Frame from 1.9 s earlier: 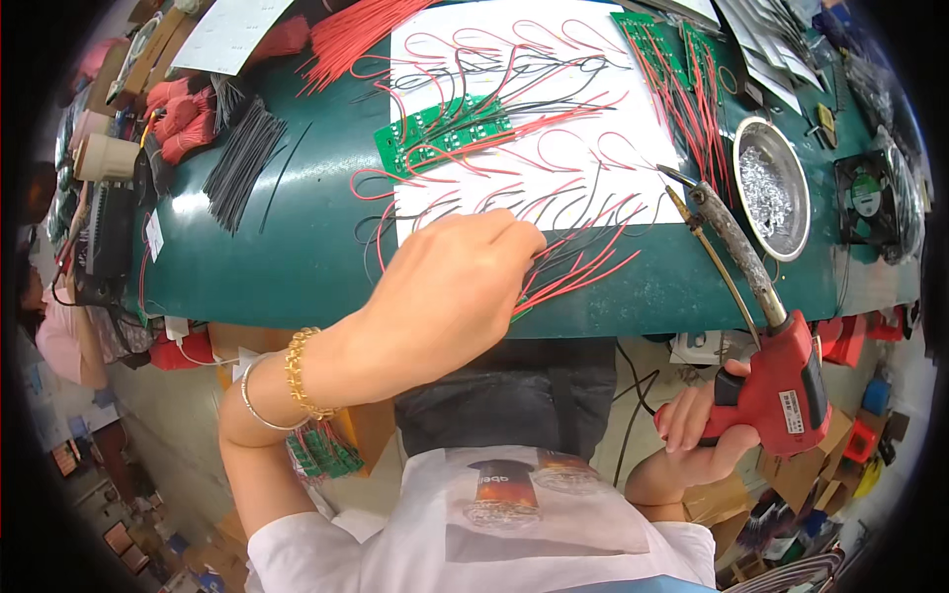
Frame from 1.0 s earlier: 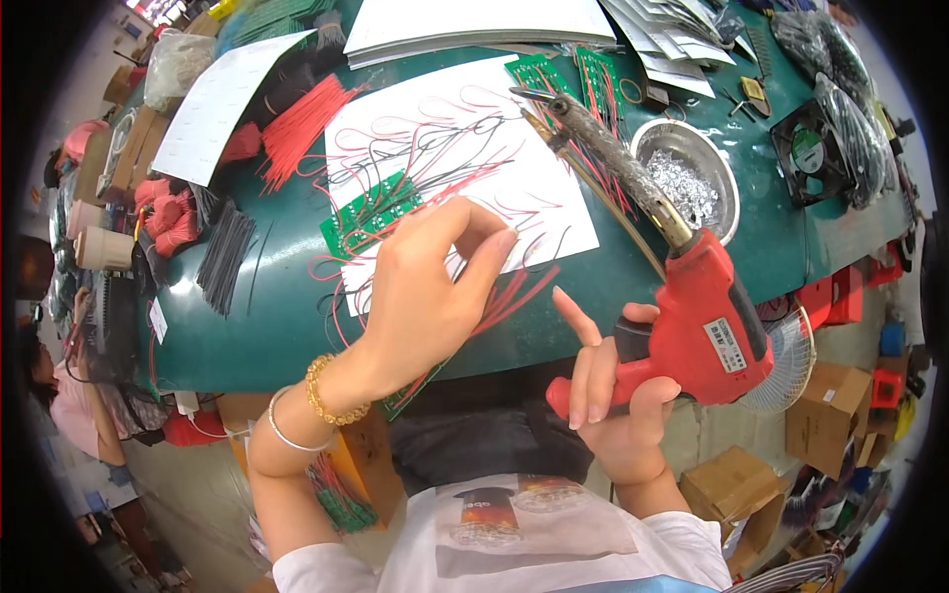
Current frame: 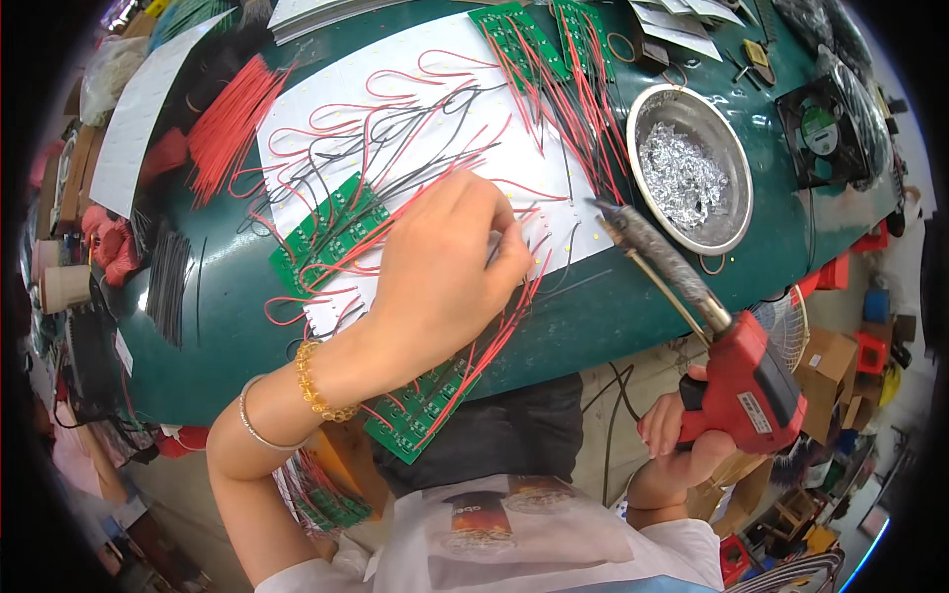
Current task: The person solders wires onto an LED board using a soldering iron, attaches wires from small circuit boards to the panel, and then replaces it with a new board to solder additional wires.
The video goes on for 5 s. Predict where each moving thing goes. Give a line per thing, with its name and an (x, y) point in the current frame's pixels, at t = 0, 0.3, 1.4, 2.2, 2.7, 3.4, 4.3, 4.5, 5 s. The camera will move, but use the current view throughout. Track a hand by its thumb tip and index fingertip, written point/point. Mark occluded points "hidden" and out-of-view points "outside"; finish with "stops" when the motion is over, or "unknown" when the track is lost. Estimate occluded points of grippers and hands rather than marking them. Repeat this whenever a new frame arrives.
red soldering gun: (738, 353) (724, 338) (703, 341) (744, 338) (727, 198) (783, 324) (770, 359) (747, 322) (761, 338)
white LED panel with wires and green circuit boards: (423, 160) (423, 160) (423, 160) (423, 160) (445, 162) (442, 222) (242, 502) stops
left hand: (502, 228)/(495, 224) (504, 236)/(499, 231) (509, 244)/(499, 238) (444, 253)/(440, 237) (266, 226)/(281, 196) (303, 334)/(342, 330) (261, 539)/(265, 542) (170, 470)/(168, 469) (126, 185)/(108, 205)
right hand: (737, 444)/(691, 353) (725, 432)/(680, 350) (703, 435)/(673, 363) (732, 430)/(695, 345) (736, 276)/(674, 224) (764, 393)/(728, 328) (737, 400)/(710, 319) (731, 394)/(700, 317) (737, 396)/(721, 333)

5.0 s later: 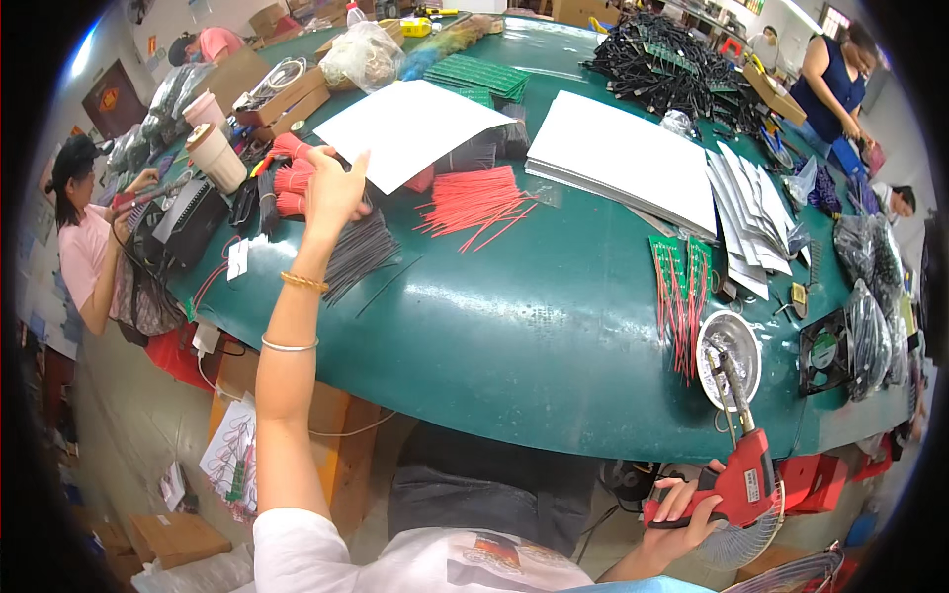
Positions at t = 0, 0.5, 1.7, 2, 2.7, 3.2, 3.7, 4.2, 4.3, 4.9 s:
red soldering gun: (746, 460) (767, 485) (736, 471) (737, 472) (738, 477) (734, 469) (727, 452) (733, 462) (752, 458) (635, 437)
white LED panel: (409, 127) (515, 267) (547, 373) (554, 363) (578, 344) stops
small bunch of red wires: hidden hidden hidden hidden hidden hidden hidden (477, 196) (477, 201) (443, 358)
left hand: (363, 159)/(328, 153) (411, 350)/(399, 312) (596, 407)/(625, 361) (554, 490)/(600, 441) (594, 425)/(620, 374) (478, 214)/(480, 203) (471, 213)/(471, 206) (470, 196)/(466, 195) (467, 200)/(463, 200) (434, 361)/(427, 364)
right hand: (725, 494)/(721, 459) (735, 521)/(737, 478) (699, 514)/(701, 464) (703, 513)/(703, 466) (706, 515)/(707, 472) (701, 507)/(702, 465) (696, 491)/(697, 449) (691, 485)/(727, 453) (709, 487)/(712, 478) (614, 506)/(604, 448)

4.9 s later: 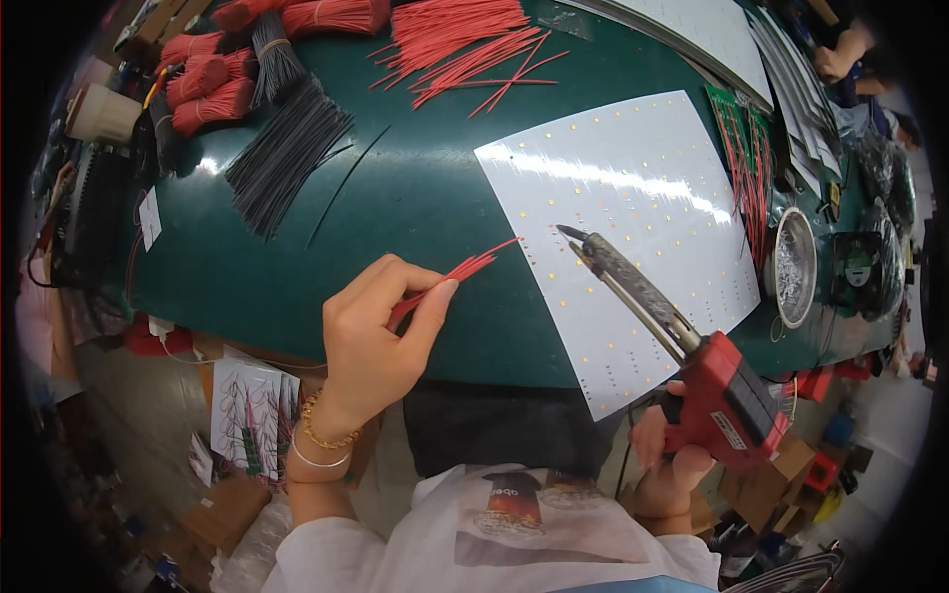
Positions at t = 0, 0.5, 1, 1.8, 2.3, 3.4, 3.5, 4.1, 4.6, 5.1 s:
red soldering gun: (715, 371) (682, 370) (678, 364) (731, 372) (747, 377) (732, 367) (731, 368) (727, 378) (699, 364) (714, 364)
small bunch of red wires: (457, 276) (462, 277) (459, 277) (393, 287) (464, 171) (439, 167) (442, 167) (505, 200) (520, 212) (521, 210)
left hand: (443, 283)/(434, 290) (445, 286)/(436, 293) (442, 283)/(433, 291) (385, 288)/(379, 288) (477, 193)/(474, 187) (469, 187)/(466, 192) (475, 199)/(467, 201) (518, 229)/(500, 226) (521, 236)/(499, 244) (519, 230)/(495, 235)
right hand: (701, 469)/(669, 371) (664, 461)/(645, 386) (656, 454)/(643, 381) (711, 451)/(681, 370) (726, 453)/(696, 377) (715, 448)/(682, 369) (714, 450)/(681, 368) (712, 460)/(676, 374) (686, 450)/(656, 372) (692, 447)/(665, 367)

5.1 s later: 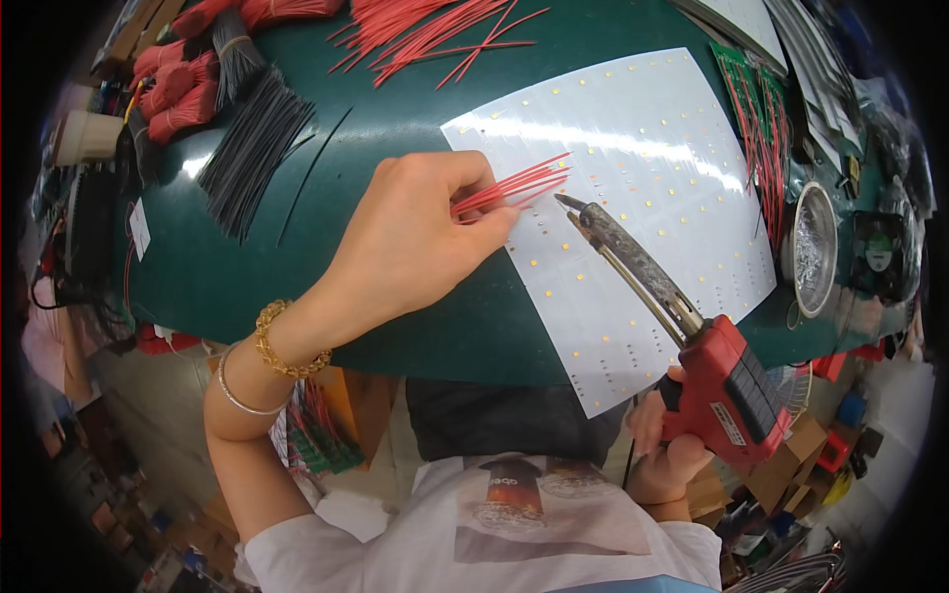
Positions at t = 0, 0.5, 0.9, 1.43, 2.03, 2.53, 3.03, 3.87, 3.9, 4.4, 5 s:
red soldering gun: (721, 359) (729, 346) (707, 349) (760, 359) (732, 334) (747, 342) (754, 358) (713, 368) (718, 369) (701, 367) (751, 382)
white LED panel: (623, 216) (623, 216) (623, 216) (623, 216) (623, 216) (623, 216) (588, 254) stops
small bunch of red wires: (501, 190) (483, 181) (482, 179) (433, 151) (527, 157) (533, 155) (480, 201) (526, 214) (526, 213) (524, 213) (455, 158)
left hand: (500, 213)/(474, 219) (511, 206)/(485, 215) (507, 208)/(485, 217) (452, 175)/(424, 174) (545, 189)/(526, 186) (549, 187)/(527, 183) (496, 216)/(479, 215) (537, 214)/(513, 218) (538, 215)/(513, 218) (536, 214)/(514, 214) (489, 183)/(471, 173)
right hand: (690, 453)/(668, 356) (717, 442)/(681, 356) (667, 432)/(675, 357) (733, 442)/(710, 353) (717, 433)/(691, 343) (718, 431)/(699, 345) (728, 443)/(707, 352) (686, 453)/(669, 378) (690, 455)/(671, 378) (660, 436)/(656, 393) (721, 462)/(701, 370)

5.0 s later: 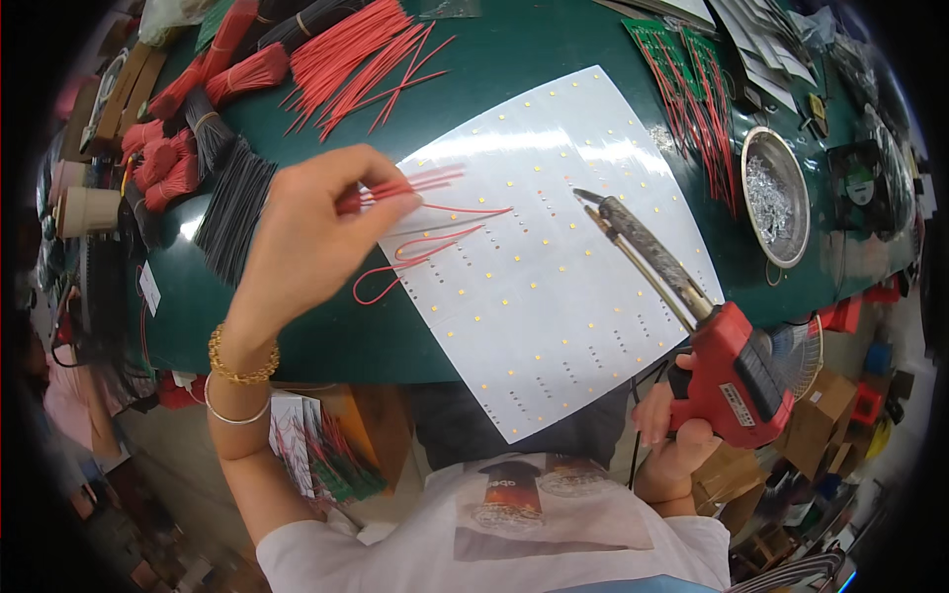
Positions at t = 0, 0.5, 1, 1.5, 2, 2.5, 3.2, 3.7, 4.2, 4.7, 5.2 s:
red soldering gun: (727, 347) (726, 339) (691, 327) (725, 326) (716, 307) (725, 315) (718, 313) (748, 321) (726, 300) (741, 303) (758, 292)
small bunch of red wires: (389, 190) (459, 151) (496, 177) (486, 183) (500, 191) (508, 192) (506, 189) (525, 109) (525, 152) (524, 152) (555, 155)
left hand: (421, 205)/(406, 200) (491, 183)/(481, 184) (508, 206)/(485, 205) (509, 201)/(488, 198) (518, 195)/(499, 196) (518, 194)/(503, 194) (519, 192)/(503, 192) (552, 131)/(542, 138) (547, 173)/(527, 174) (548, 173)/(523, 177) (575, 155)/(555, 158)
right hand: (702, 434)/(677, 345) (708, 429)/(681, 345) (659, 419)/(660, 345) (709, 416)/(687, 334) (714, 402)/(681, 328) (710, 407)/(687, 329) (706, 402)/(686, 325) (735, 406)/(703, 328) (720, 389)/(690, 321) (730, 388)/(704, 318) (755, 372)/(722, 308)

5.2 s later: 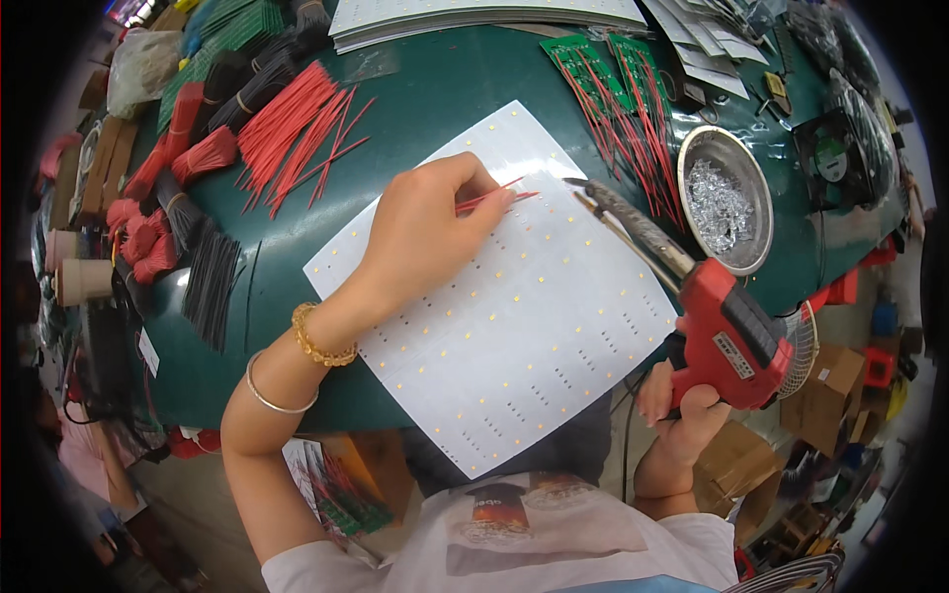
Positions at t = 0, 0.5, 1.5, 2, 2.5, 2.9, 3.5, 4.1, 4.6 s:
red soldering gun: (715, 304) (698, 300) (715, 292) (707, 287) (741, 291) (743, 301) (688, 461) (677, 459) (691, 436)
white LED panel: (492, 288) (492, 288) (492, 288) (492, 288) (491, 273) (487, 247) (488, 268) stops
small bunch of red wires: (482, 200) (485, 207) (491, 170) (501, 172) (497, 147) (410, 75) (422, 407) (431, 406) (326, 414)
left hand: (500, 197)/(483, 202) (500, 203)/(483, 207) (512, 187)/(498, 184) (514, 188)/(501, 186) (509, 153)/(498, 153) (421, 86)/(415, 91) (433, 405)/(420, 408) (436, 400)/(425, 407) (362, 407)/(350, 404)
right hand: (712, 393)/(681, 323) (695, 388)/(668, 329) (715, 387)/(684, 312) (704, 376)/(679, 317) (726, 370)/(694, 300) (729, 376)/(699, 301) (650, 535)/(647, 506) (649, 532)/(646, 505) (689, 516)/(651, 435)

